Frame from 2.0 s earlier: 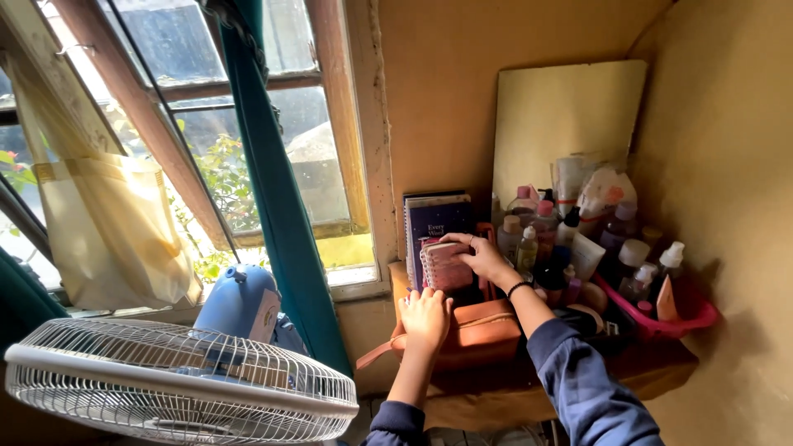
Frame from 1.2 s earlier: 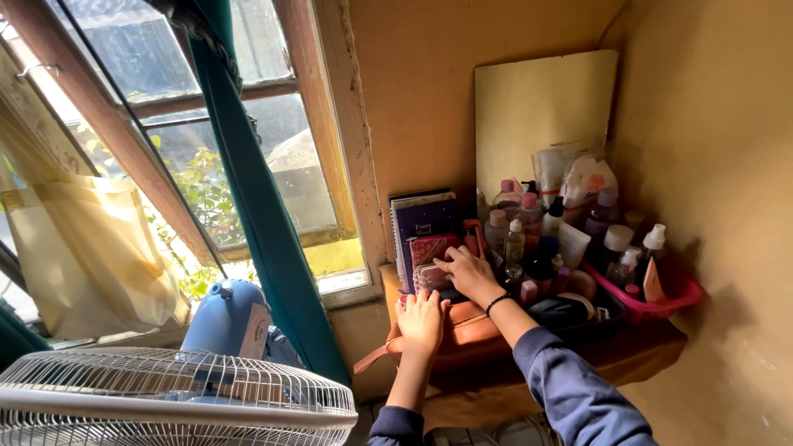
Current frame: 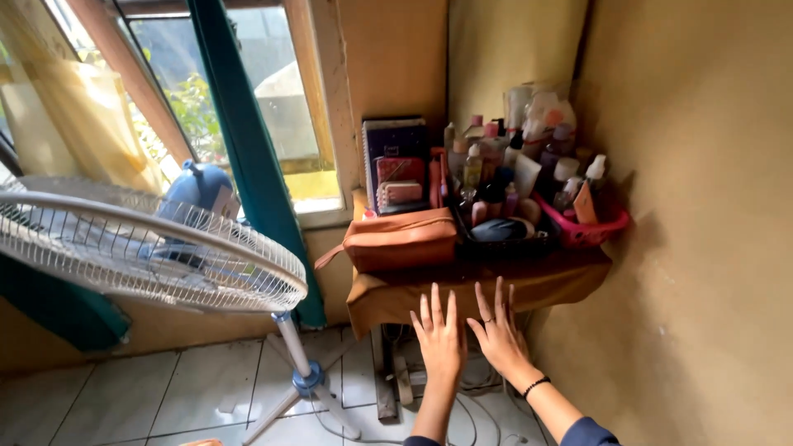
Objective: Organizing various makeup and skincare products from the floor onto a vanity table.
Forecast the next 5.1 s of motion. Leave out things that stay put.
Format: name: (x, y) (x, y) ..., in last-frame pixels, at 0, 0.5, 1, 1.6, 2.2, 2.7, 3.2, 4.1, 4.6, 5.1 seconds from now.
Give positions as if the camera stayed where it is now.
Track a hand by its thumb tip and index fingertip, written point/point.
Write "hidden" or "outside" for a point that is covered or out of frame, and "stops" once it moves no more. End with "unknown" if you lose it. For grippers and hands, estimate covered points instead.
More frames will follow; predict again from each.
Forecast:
left hand: (458, 323)/(449, 292) (427, 420)/(417, 387) outside outside outside outside outside outside outside outside
right hand: (468, 322)/(477, 285) (460, 398)/(477, 367) outside outside outside outside outside outside outside outside

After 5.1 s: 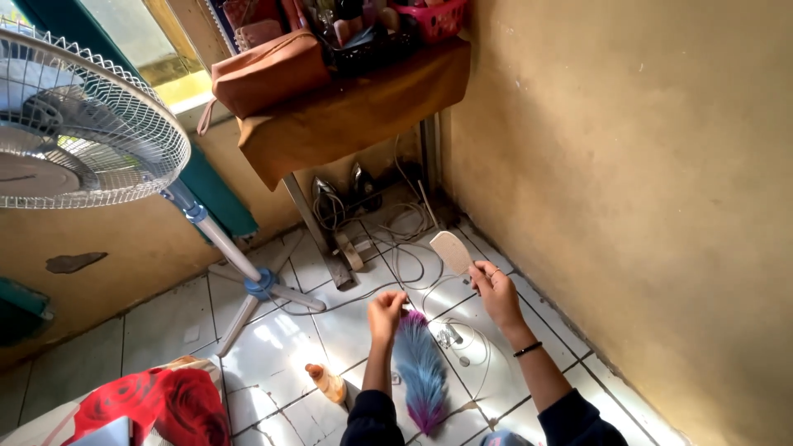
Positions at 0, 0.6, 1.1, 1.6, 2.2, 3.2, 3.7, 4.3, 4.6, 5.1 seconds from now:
white comb: (456, 256) (439, 270) (469, 251) (452, 275) (469, 256) (408, 269) (413, 156) (337, 57) (329, 64) (315, 65)
left hand: (402, 291)/(404, 294) (455, 271)/(454, 269) (427, 296)/(431, 295) (427, 257)/(433, 253) (424, 287)/(429, 294) (400, 268)/(404, 266) (344, 232)/(345, 230) (306, 124)/(295, 96) stops
right hand: (471, 271)/(466, 271) (461, 278)/(456, 279) (485, 262)/(483, 261) (473, 279)/(471, 279) (485, 271)/(481, 269) (432, 279)/(429, 275) (427, 176)/(426, 165) (349, 66)/(353, 58) (341, 68)/(343, 64) (329, 77)/(334, 84)

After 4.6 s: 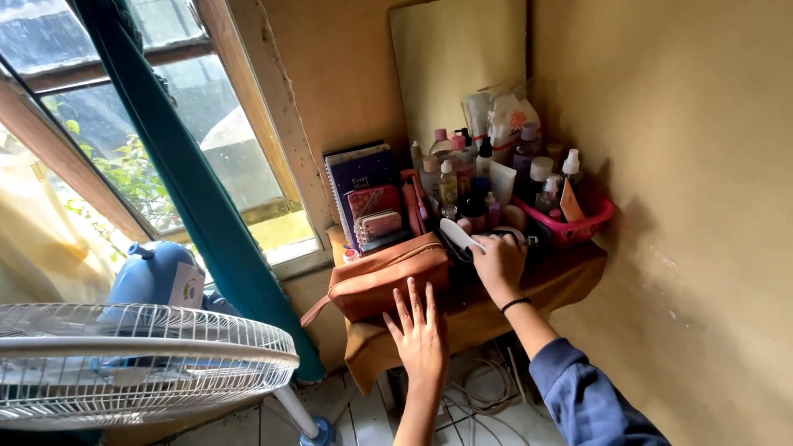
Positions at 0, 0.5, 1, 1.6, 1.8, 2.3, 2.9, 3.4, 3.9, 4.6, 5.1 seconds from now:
white comb: (460, 238) (439, 231) (429, 244) stops
left hand: (436, 316)/(427, 283) (437, 312)/(423, 283) (458, 349)/(444, 316) outside outside outside outside outside outside outside outside
right hand: (472, 244)/(474, 238) (452, 244)/(455, 250) (466, 340)/(477, 306) outside outside outside outside outside outside outside outside

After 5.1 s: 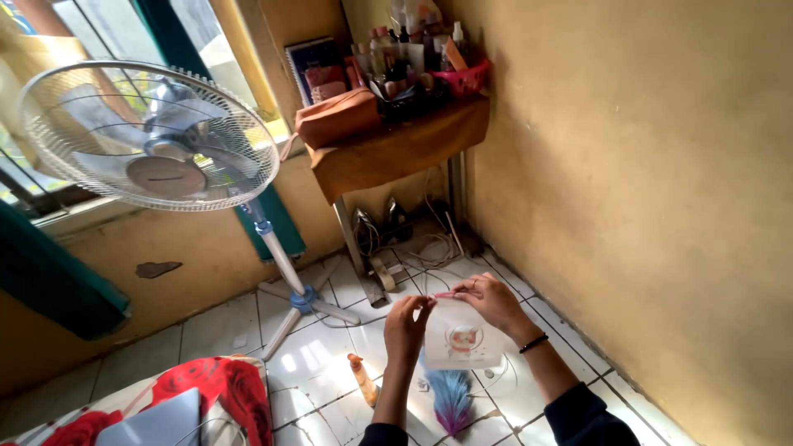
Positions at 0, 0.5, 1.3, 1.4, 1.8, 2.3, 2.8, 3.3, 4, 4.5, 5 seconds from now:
translucent pouch with pink zipper and cat print: (462, 333) (432, 334) (436, 326) (435, 323) (439, 328) (432, 343) (429, 310) (432, 316) (425, 303) (444, 296) (436, 324)
left hand: (433, 302)/(426, 299) (388, 288)/(390, 282) (391, 306)/(410, 312) (390, 304)/(410, 314) (415, 315)/(413, 302) (413, 305)/(414, 297) (421, 314)/(415, 297) (396, 305)/(405, 293) (413, 299)/(411, 287) (429, 305)/(426, 300) (418, 294)/(423, 294)
right hand: (456, 298)/(455, 289) (456, 304)/(455, 292) (475, 320)/(452, 312) (468, 319)/(453, 300) (446, 303)/(444, 287) (442, 316)/(432, 310) (449, 302)/(444, 291) (463, 298)/(449, 292) (439, 305)/(438, 273) (459, 290)/(458, 286) (444, 301)/(440, 300)

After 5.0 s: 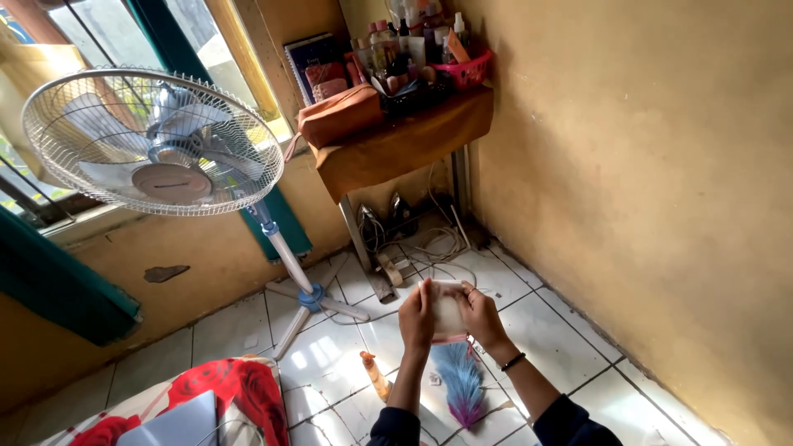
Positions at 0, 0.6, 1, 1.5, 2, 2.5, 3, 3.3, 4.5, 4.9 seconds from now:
translucent pouch with pink zipper and cat print: (447, 312) (452, 328) (455, 340) (454, 336) (425, 287) (398, 196) (381, 143) (386, 125) (371, 113) (382, 92)
left hand: (428, 284)/(434, 284) (428, 305)/(442, 309) (427, 318)/(442, 329) (435, 314)/(437, 313) (411, 276)/(418, 282) (388, 188)/(394, 195) (374, 137)/(378, 143) (382, 118)/(386, 122) (350, 98)/(357, 109) (353, 99)/(354, 106)
right hand: (455, 291)/(451, 289) (456, 303)/(450, 303) (455, 313)/(450, 311) (456, 303)/(457, 309) (434, 270)/(437, 273) (405, 181)/(406, 187) (385, 131)/(386, 137) (391, 114)/(392, 119) (372, 97)/(374, 106) (392, 88)/(394, 81)

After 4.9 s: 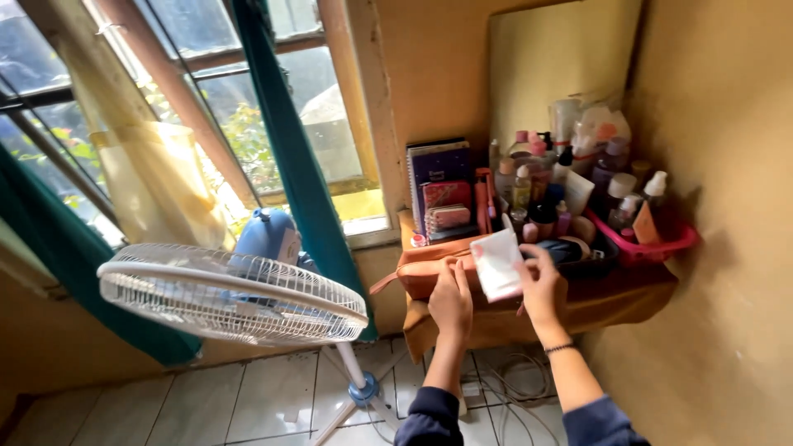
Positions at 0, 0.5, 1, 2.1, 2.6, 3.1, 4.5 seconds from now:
translucent pouch with pink zipper and cat print: (499, 265) (506, 229) (504, 230) (517, 251) hidden hidden hidden
left hand: (457, 266)/(455, 266) (476, 279)/(472, 251) (466, 279)/(472, 254) outside outside outside outside
right hand: (514, 264)/(520, 252) (509, 242)/(510, 234) (510, 247)/(510, 234) outside outside outside outside

